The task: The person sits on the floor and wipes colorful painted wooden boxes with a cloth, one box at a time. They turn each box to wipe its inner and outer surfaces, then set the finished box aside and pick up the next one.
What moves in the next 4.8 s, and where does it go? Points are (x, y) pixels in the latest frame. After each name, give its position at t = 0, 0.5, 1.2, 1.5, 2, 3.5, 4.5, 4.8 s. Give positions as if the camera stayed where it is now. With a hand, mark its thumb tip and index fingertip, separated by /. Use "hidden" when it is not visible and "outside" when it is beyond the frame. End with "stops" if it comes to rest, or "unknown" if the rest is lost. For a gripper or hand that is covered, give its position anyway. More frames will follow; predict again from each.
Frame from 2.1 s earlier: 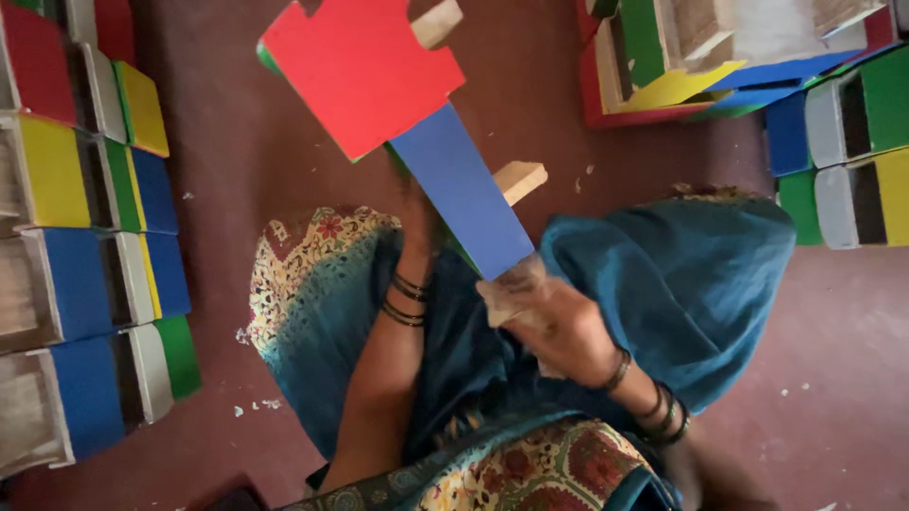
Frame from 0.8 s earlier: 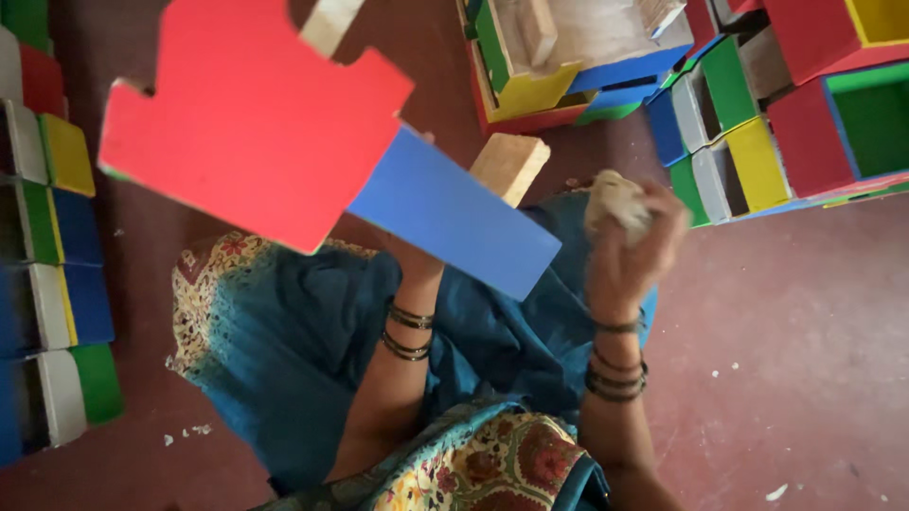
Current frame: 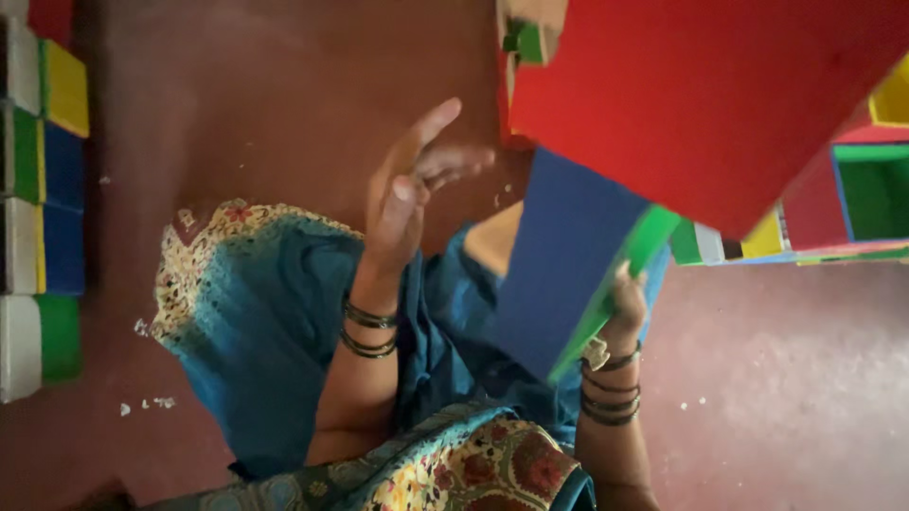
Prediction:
red and blue wooden toy truck with green interior: (639, 163) (549, 171) (452, 154) (440, 156) (409, 153) (517, 189) (506, 153) (525, 161)
crumpled beige cloth: (599, 341) (605, 358) (528, 279) (641, 243) (554, 216) (581, 124) (551, 168) (562, 223)
left hand: (409, 190)/(465, 117) (488, 222)/(545, 188) (485, 220)/(464, 173) (485, 227)/(458, 176) (432, 223)/(458, 184) (534, 264)/(524, 200) (524, 243)/(512, 190) (534, 246)/(501, 184)
right hand: (609, 256)/(593, 246) (627, 272)/(578, 260) (574, 259)/(584, 225) (632, 269)/(687, 234) (507, 253)/(498, 229) (568, 196)/(557, 161) (523, 246)/(507, 214) (546, 272)/(530, 244)

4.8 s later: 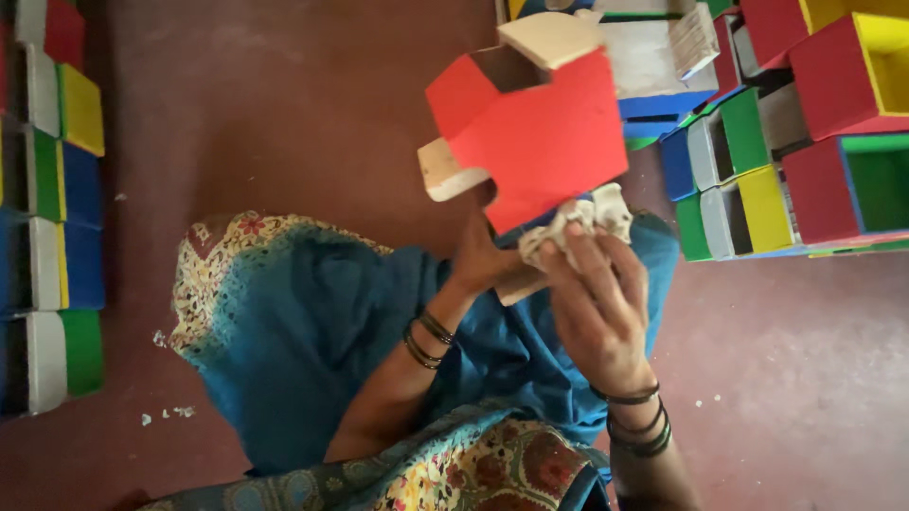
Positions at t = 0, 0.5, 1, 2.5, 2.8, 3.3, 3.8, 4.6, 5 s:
red and blue wooden toy truck with green interior: (537, 163) (491, 182) (508, 214) (515, 161) (464, 131) (443, 169) (449, 152) (417, 145) (416, 153)
crumpled beige cloth: (579, 224) (635, 279) (496, 286) (547, 236) (605, 142) (510, 77) (546, 86) (496, 185) (520, 233)
left hand: (549, 248)/(513, 187) (483, 256)/(497, 210) (450, 271)/(486, 253) (499, 268)/(492, 203) (482, 229)/(469, 191) (474, 231)/(368, 125) (472, 217)/(388, 132) (471, 195)/(376, 124) (480, 201)/(383, 124)
right hand: (564, 273)/(549, 246) (643, 297)/(648, 272) (518, 303)/(507, 261) (611, 203)/(615, 160) (618, 142)/(634, 101) (556, 145)/(516, 90) (584, 142)/(565, 82) (545, 210)/(525, 179) (557, 244)/(530, 211)

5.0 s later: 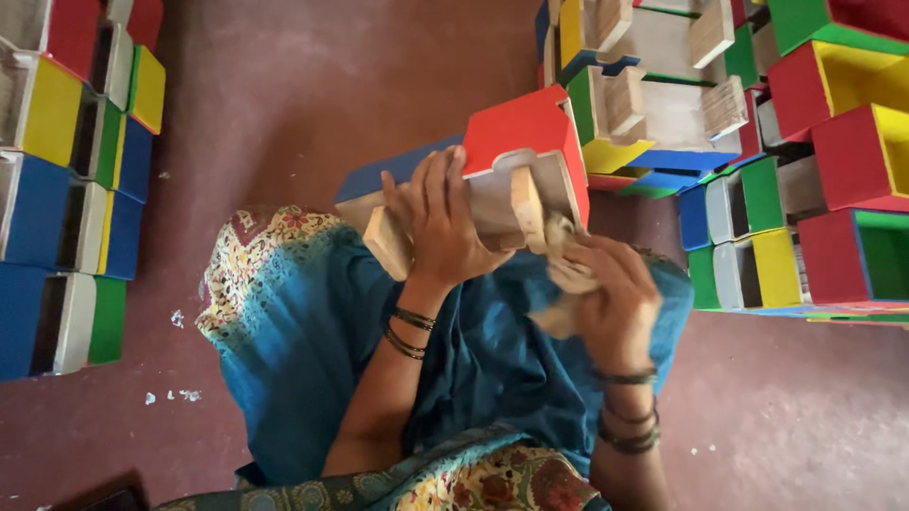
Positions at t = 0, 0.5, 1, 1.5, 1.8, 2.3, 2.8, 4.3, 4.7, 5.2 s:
red and blue wooden toy truck with green interior: (480, 182) (529, 184) (520, 166) (515, 165) (472, 187) (490, 209) (463, 193) (446, 201) (452, 230) (561, 273)
crumpled beige cloth: (568, 270) (631, 222) (592, 245) (561, 210) (559, 279) (541, 190) (567, 212) (505, 289) (593, 257) (726, 342)
left hand: (530, 235)/(456, 152) (549, 249)/(470, 161) (513, 236)/(491, 189) (491, 230)/(491, 194) (414, 224)/(448, 190) (415, 226)/(458, 188) (384, 206)/(435, 172) (361, 219)/(410, 178) (404, 252)/(458, 237) (444, 209)/(505, 183)
right hand: (602, 285)/(582, 251) (611, 255)/(654, 236) (603, 266)/(611, 241) (548, 256)/(541, 236) (588, 285)/(588, 272) (543, 253)/(522, 217) (582, 245)/(594, 210) (542, 292)/(525, 262) (573, 291)/(601, 220) (654, 326)/(678, 234)

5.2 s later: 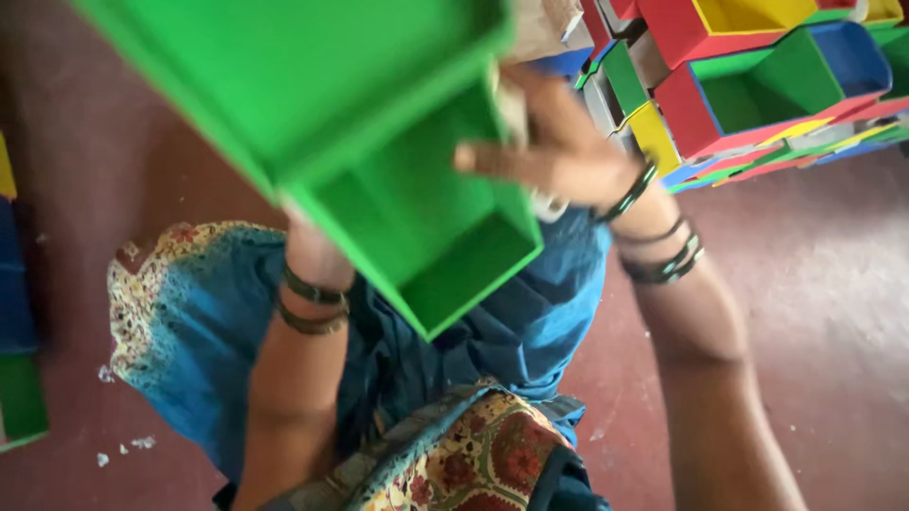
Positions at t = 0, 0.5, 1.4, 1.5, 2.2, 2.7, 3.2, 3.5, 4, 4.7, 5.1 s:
red and blue wooden toy truck with green interior: (369, 142) (502, 63) (528, 161) (521, 159) (517, 147) (521, 121) stops
crumpled beige cloth: (525, 156) (601, 124) (504, 217) (498, 210) (485, 200) (435, 144) (246, 102) (240, 88) (244, 102) (256, 85) (202, 88)
left hand: (281, 137)/(341, 103) outside (228, 24)/(266, 36) (198, 32)/(237, 44) (295, 122)/(308, 123) (237, 88)/(247, 89) outside/(12, 112) outside outside outside outside
right hand: (465, 164)/(452, 73) (544, 69)/(530, 23) (517, 178)/(504, 179) (506, 171)/(496, 172) (501, 159)/(493, 168) (448, 90)/(427, 119) (232, 63)/(235, 83) (226, 43)/(231, 63) (229, 60)/(233, 76) (245, 39)/(250, 58) (186, 28)/(196, 60)

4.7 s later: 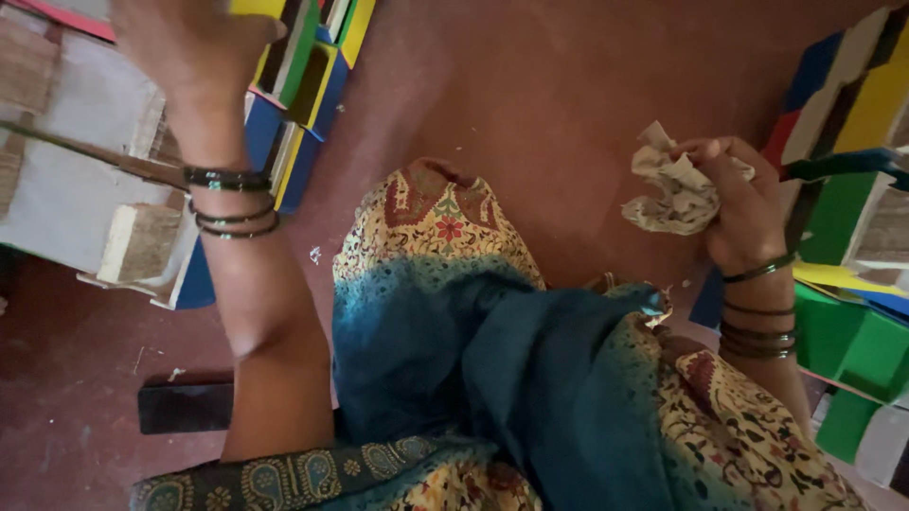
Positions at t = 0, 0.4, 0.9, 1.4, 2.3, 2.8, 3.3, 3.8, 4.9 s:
crumpled beige cloth: (673, 182) (658, 195) (665, 239) (655, 248) (661, 229) (667, 216) (673, 207) (674, 206) (648, 116)
wooden toy truck with green top and yellow bed: (185, 28) (325, 28) (656, 118) (641, 144) (675, 98) stops
wooden toy truck with red top and yellow bed: (315, 89) (315, 89) (315, 89) (315, 89) (315, 89) (235, 61) (311, 86) (452, 123) (567, 173)
left hand: (264, 29)/outside (358, 104)/outside (513, 56)/(550, 50) (538, 91)/(566, 84) (380, 89)/(323, 52) (346, 97)/(346, 88) (426, 123)/(424, 115) (558, 167)/(560, 165) (507, 106)/(505, 89)
right hand: (709, 146)/(691, 158) (709, 155)/(674, 164) (732, 191)/(684, 170) (686, 217)/(674, 217) (694, 204)/(682, 199) (700, 193)/(686, 184) (708, 183)/(693, 175) (708, 181)/(694, 172) (699, 96)/(689, 82)

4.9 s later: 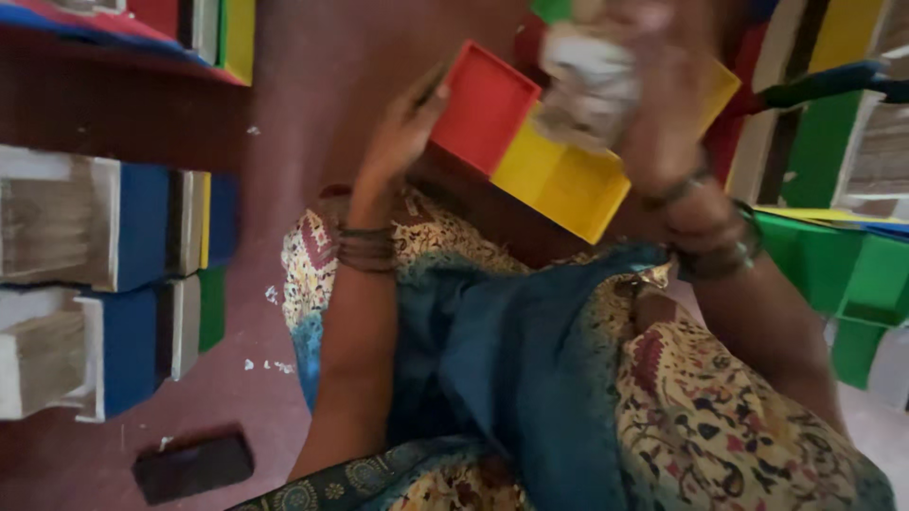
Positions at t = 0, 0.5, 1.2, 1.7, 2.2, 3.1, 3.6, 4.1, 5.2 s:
crumpled beige cloth: (587, 85) (457, 111) (543, 133) (511, 138) (516, 129) (502, 110) (544, 129) (423, 126) (575, 201)
wooden toy truck with red top and yellow bed: (525, 142) (538, 132) (509, 125) (508, 120) (512, 123) (497, 102) (497, 102) (494, 95) (497, 106)
left hand: (436, 90)/(432, 68) (416, 52)/(470, 53) (457, 79)/(443, 51) (442, 79)/(430, 43) (436, 78)/(426, 46) (419, 60)/(407, 26) (425, 63)/(406, 29) (419, 81)/(410, 23) (426, 85)/(405, 32)
right hand: (640, 52)/(626, 34) (471, 148)/(454, 126) (545, 154)/(543, 124) (506, 168)/(506, 123) (521, 154)/(527, 118) (507, 143)/(494, 126) (543, 150)/(553, 126) (463, 166)/(440, 145) (580, 248)/(571, 233)

